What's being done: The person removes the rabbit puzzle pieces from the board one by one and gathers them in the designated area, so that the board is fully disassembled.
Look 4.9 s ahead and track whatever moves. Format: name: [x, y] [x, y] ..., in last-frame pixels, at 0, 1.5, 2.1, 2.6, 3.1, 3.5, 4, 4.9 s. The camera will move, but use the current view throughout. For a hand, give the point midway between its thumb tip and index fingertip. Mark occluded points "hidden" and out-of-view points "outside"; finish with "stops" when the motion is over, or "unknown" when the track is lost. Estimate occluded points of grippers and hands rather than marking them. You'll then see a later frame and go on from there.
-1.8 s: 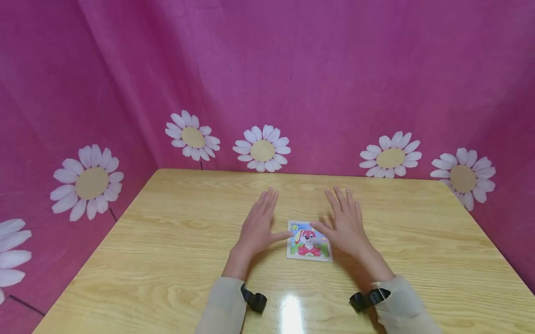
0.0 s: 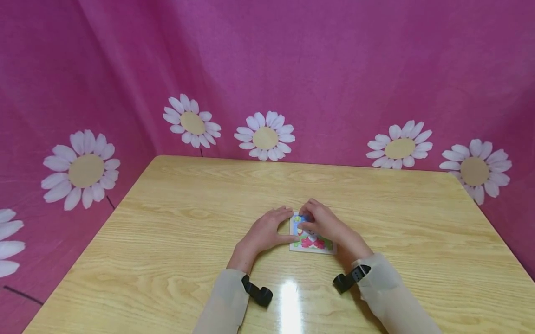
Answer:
blue puzzle piece with yellow-green motif: [298, 220] [299, 219] [299, 220] [305, 220] [323, 219] [333, 221] [347, 221] [346, 223]
right hand: [301, 218] [302, 217] [304, 215] [311, 214] [327, 214] [338, 216] [350, 217] [349, 218]

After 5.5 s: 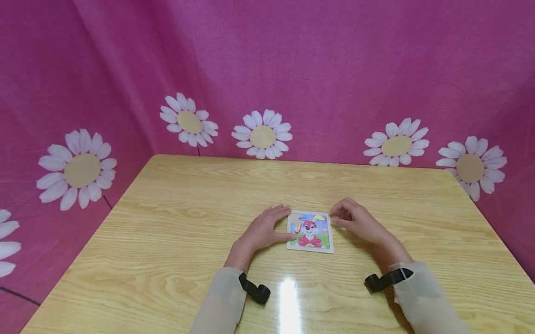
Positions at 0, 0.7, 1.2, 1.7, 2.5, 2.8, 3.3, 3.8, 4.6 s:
right hand: [332, 215] [307, 216] [305, 217] [304, 218] [305, 217] [306, 215] [310, 213] stops

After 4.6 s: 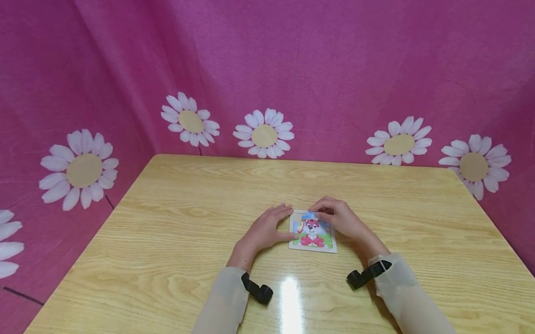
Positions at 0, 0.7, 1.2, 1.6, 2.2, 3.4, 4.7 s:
blue puzzle piece with red rabbit forehead: [310, 217] [311, 217] [327, 217] [342, 218] [359, 220] [365, 221] [370, 219]
right hand: [313, 210] [315, 210] [331, 208] [344, 210] [361, 211] [364, 214] [323, 219]

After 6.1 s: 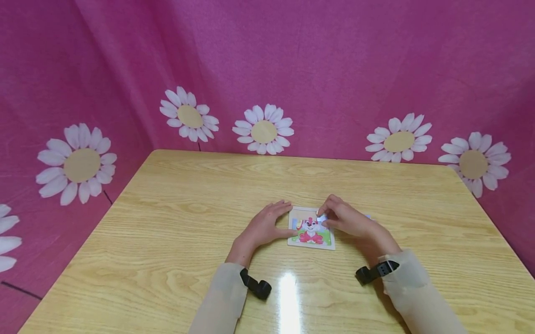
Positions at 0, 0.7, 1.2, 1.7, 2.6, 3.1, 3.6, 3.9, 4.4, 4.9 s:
blue puzzle corner piece with yellow ear: [322, 217] [322, 215] [322, 215] [329, 214] [362, 217] [376, 218] [386, 219] stops
right hand: [321, 217] [321, 214] [323, 209] [329, 207] [360, 209] [375, 209] [384, 211] [383, 211] [382, 212] [377, 210]

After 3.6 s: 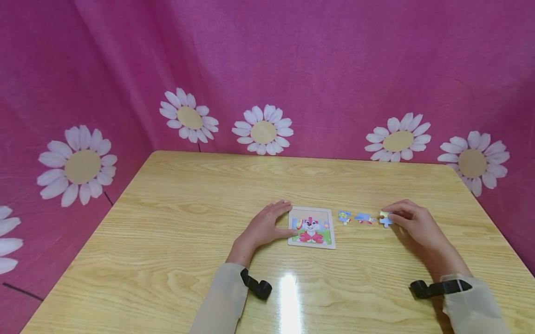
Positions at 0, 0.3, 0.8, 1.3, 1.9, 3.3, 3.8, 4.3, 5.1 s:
blue puzzle edge piece with drooping ear: [298, 224] [298, 224] [298, 224] [298, 224] [298, 224] [298, 224] [298, 223] [297, 223] [319, 224]
right hand: [384, 210] [383, 210] [382, 212] [377, 210] [335, 212] [304, 220] [303, 221] [303, 219] [325, 220]

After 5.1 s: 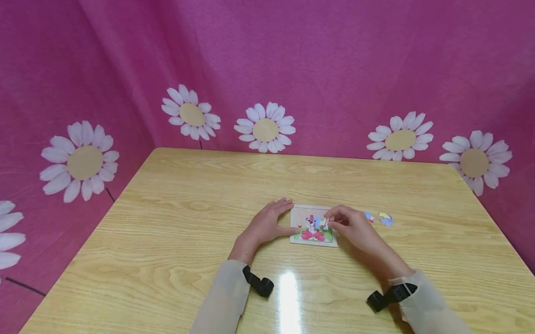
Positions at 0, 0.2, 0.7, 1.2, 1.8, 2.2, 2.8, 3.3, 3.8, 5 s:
blue puzzle edge piece with drooping ear: [321, 223] [327, 225] [342, 227] [350, 230] [349, 231] [349, 231] [349, 232] hidden hidden hidden
right hand: [327, 218] [333, 219] [346, 223] [354, 225] [353, 226] [353, 227] [349, 223] [324, 220] [313, 219] [314, 217]

